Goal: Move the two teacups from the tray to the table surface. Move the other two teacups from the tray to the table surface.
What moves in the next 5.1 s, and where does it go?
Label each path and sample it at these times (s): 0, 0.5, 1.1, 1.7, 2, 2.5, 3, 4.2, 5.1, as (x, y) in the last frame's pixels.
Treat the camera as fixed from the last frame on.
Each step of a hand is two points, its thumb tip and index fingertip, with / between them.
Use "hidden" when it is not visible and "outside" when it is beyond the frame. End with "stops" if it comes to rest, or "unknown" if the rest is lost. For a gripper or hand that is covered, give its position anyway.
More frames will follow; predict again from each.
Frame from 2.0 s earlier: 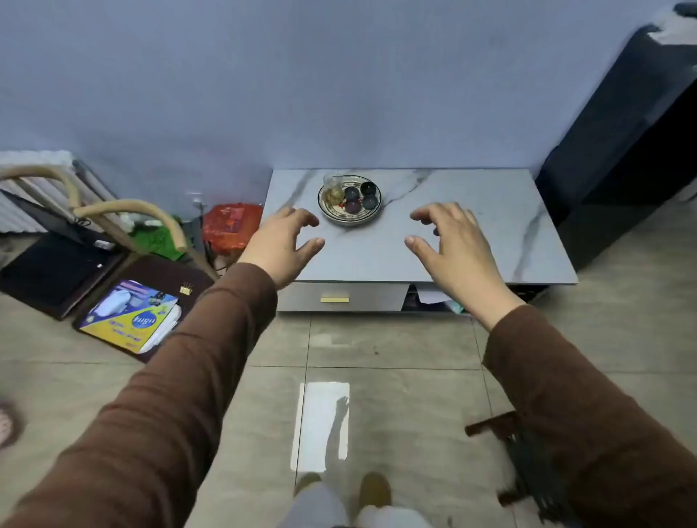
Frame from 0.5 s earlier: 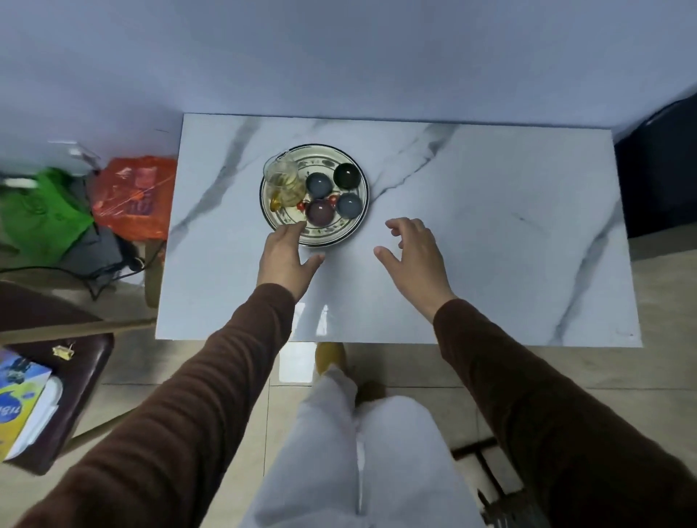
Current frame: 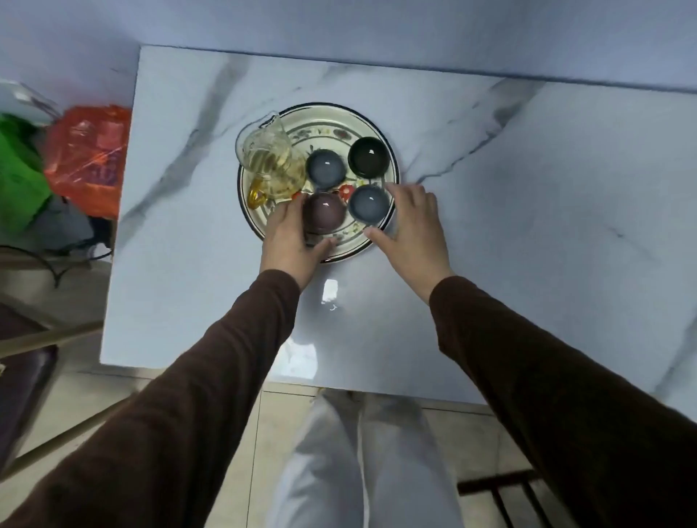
reddish-brown teacup: (323, 213) (325, 213) (472, 264) (627, 286) (619, 259) (616, 243) stops
dark blue teacup: (369, 205) (368, 204) (527, 270) outside (685, 266) (668, 246) stops
left hand: (337, 238)/(305, 197) (345, 230)/(312, 197) (490, 292)/(463, 245) (641, 311)/(625, 267) (630, 283)/(616, 243) (624, 265)/(611, 226) (611, 269)/(595, 229) (353, 246)/(323, 209) (351, 183)/(304, 171)
right hand: (367, 229)/(387, 189) (356, 223)/(375, 184) (509, 287)/(544, 253) (683, 311)/outside (670, 279)/outside (659, 260)/(682, 232) (673, 263)/outside (419, 243)/(429, 215) (359, 183)/(368, 137)

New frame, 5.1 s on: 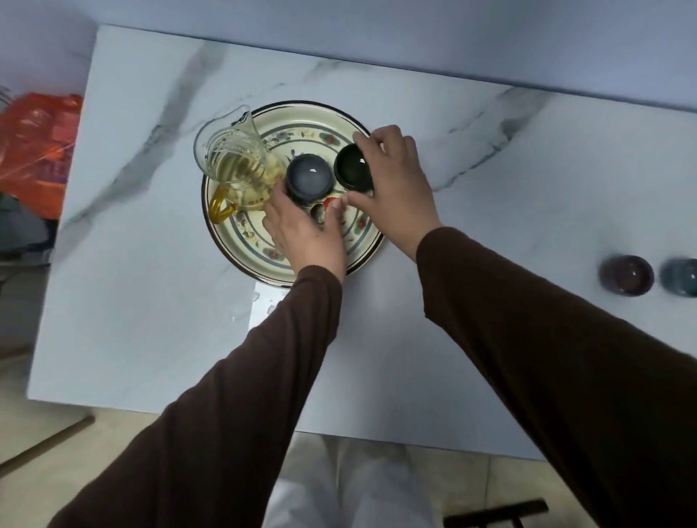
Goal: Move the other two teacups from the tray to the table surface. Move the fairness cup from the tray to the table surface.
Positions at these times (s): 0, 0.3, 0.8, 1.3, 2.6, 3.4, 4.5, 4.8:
gray-blue teacup: (309, 177) (312, 176) (316, 176) (412, 230) (636, 345) (624, 337) stops
dark green teacup: (356, 168) (362, 167) (399, 181) (498, 254) (695, 341) (679, 328) stops
left hand: (337, 196)/(282, 179) (333, 189)/(282, 175) (340, 181)/(287, 170) (437, 250)/(387, 214) (656, 367)/(622, 328) (647, 364)/(612, 318) (355, 384)/(343, 342) (281, 329)/(266, 291)
right hand: (346, 196)/(359, 143) (346, 192)/(363, 144) (376, 201)/(407, 159) (477, 272)/(520, 230) (691, 363)/outside (673, 356)/outside (439, 378)/(444, 337) (365, 313)/(372, 276)

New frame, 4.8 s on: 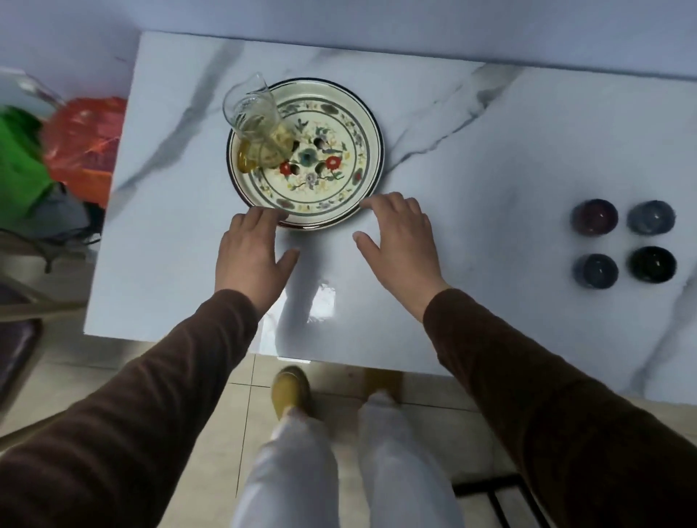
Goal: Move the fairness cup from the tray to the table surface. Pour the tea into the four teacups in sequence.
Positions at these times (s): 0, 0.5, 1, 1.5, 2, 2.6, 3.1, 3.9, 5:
glass fairness cup with amber handle: (259, 126) (259, 126) (260, 123) (318, 151) (481, 266) (635, 303) outside outside outside
left hand: (292, 250)/(280, 220) (211, 199)/(207, 170) (210, 189)/(205, 163) (256, 199)/(255, 167) (404, 288)/(408, 250) (545, 317)/(545, 280) (612, 281)/(602, 246) (612, 236)/(602, 200) (601, 236)/(588, 199)
right hand: (359, 232)/(365, 205) (237, 164)/(255, 157) (240, 147)/(233, 152) (316, 185)/(300, 196) (491, 309)/(471, 321) (657, 343)/(633, 356) outside outside outside

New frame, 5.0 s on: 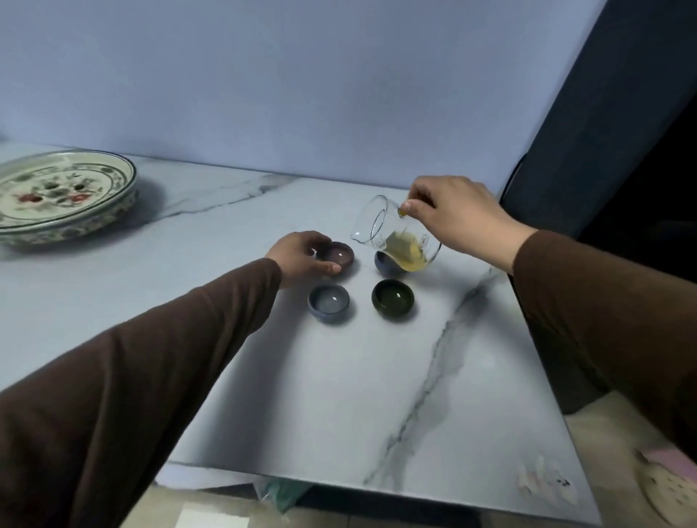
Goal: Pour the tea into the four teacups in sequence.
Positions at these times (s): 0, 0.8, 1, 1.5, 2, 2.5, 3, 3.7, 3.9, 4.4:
glass fairness cup with amber handle: (397, 233) (384, 221) (381, 218) (379, 213) (377, 208) (375, 207) (384, 210) (391, 253) (383, 262) (363, 263)
left hand: (338, 271)/(329, 243) (338, 270)/(329, 245) (339, 269)/(330, 245) (339, 270)/(331, 244) (339, 270)/(330, 244) (339, 269)/(330, 244) (340, 269)/(330, 244) (333, 311)/(321, 277) (338, 319)/(322, 278) (334, 320)/(326, 288)
right hand: (403, 197)/(409, 204) (375, 190)/(376, 204) (370, 187)/(373, 199) (363, 181)/(368, 192) (358, 176)/(365, 185) (356, 174)/(364, 183) (375, 175)/(377, 187) (390, 214)/(390, 228) (380, 226)/(379, 235) (354, 231)/(353, 237)

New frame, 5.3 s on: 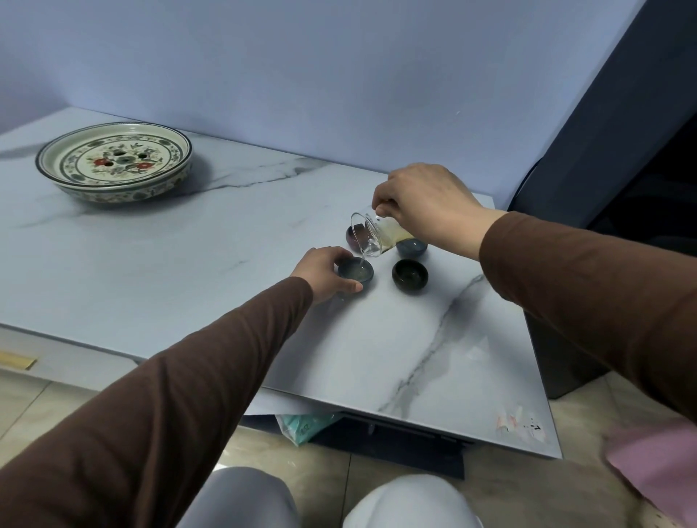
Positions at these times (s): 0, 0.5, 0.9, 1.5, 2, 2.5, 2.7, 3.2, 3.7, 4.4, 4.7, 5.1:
glass fairness cup with amber handle: (388, 229) (393, 230) (425, 240) (465, 222) (452, 215) (448, 207) (448, 203) (448, 199) (452, 205) (469, 223) (466, 243) (459, 251)
left hand: (361, 288)/(352, 260) (360, 287)/(353, 260) (366, 281)/(344, 243) (415, 251)/(406, 221) (416, 253)/(410, 233) (416, 252)/(411, 232) (416, 252)/(410, 231) (416, 251)/(410, 234) (417, 252)/(411, 233) (407, 239)/(403, 218) (417, 288)/(398, 260) (413, 291)/(402, 267)
right hand: (379, 198)/(377, 204) (391, 200)/(387, 205) (447, 208)/(438, 219) (476, 191)/(471, 203) (454, 189)/(449, 196) (449, 180)/(445, 188) (449, 175)/(445, 182) (451, 169)/(445, 176) (456, 176)/(450, 183) (484, 190)/(478, 204) (476, 208)/(470, 219) (465, 223)/(457, 231)

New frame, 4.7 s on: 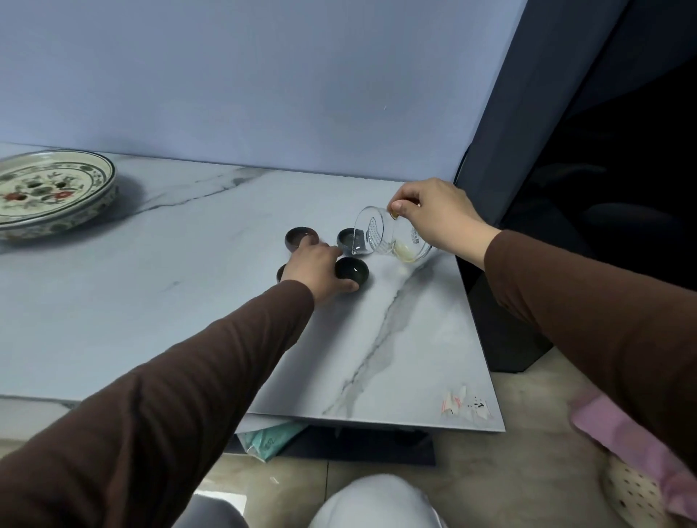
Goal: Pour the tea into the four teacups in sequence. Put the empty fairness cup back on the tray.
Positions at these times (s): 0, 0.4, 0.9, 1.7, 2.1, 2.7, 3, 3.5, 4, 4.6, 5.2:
glass fairness cup with amber handle: (392, 234) (387, 242) (379, 238) (366, 228) (363, 228) (364, 227) (368, 229) (399, 260) (380, 238) (287, 202) (226, 167)
left hand: (356, 285)/(338, 259) (353, 288)/(342, 266) (353, 292)/(342, 268) (354, 291)/(342, 268) (354, 291)/(343, 270) (354, 292)/(343, 269) (353, 291)/(342, 269) (353, 291)/(342, 267) (344, 273)/(332, 240) (255, 230)/(252, 215) (176, 187)/(177, 181)
right hand: (395, 199)/(393, 210) (387, 215)/(383, 223) (372, 219)/(370, 223) (374, 223)/(361, 228) (379, 227)/(371, 241) (379, 232)/(373, 246) (381, 229)/(371, 241) (413, 231)/(405, 243) (412, 210)/(402, 220) (322, 178)/(321, 192) (258, 153)/(259, 166)

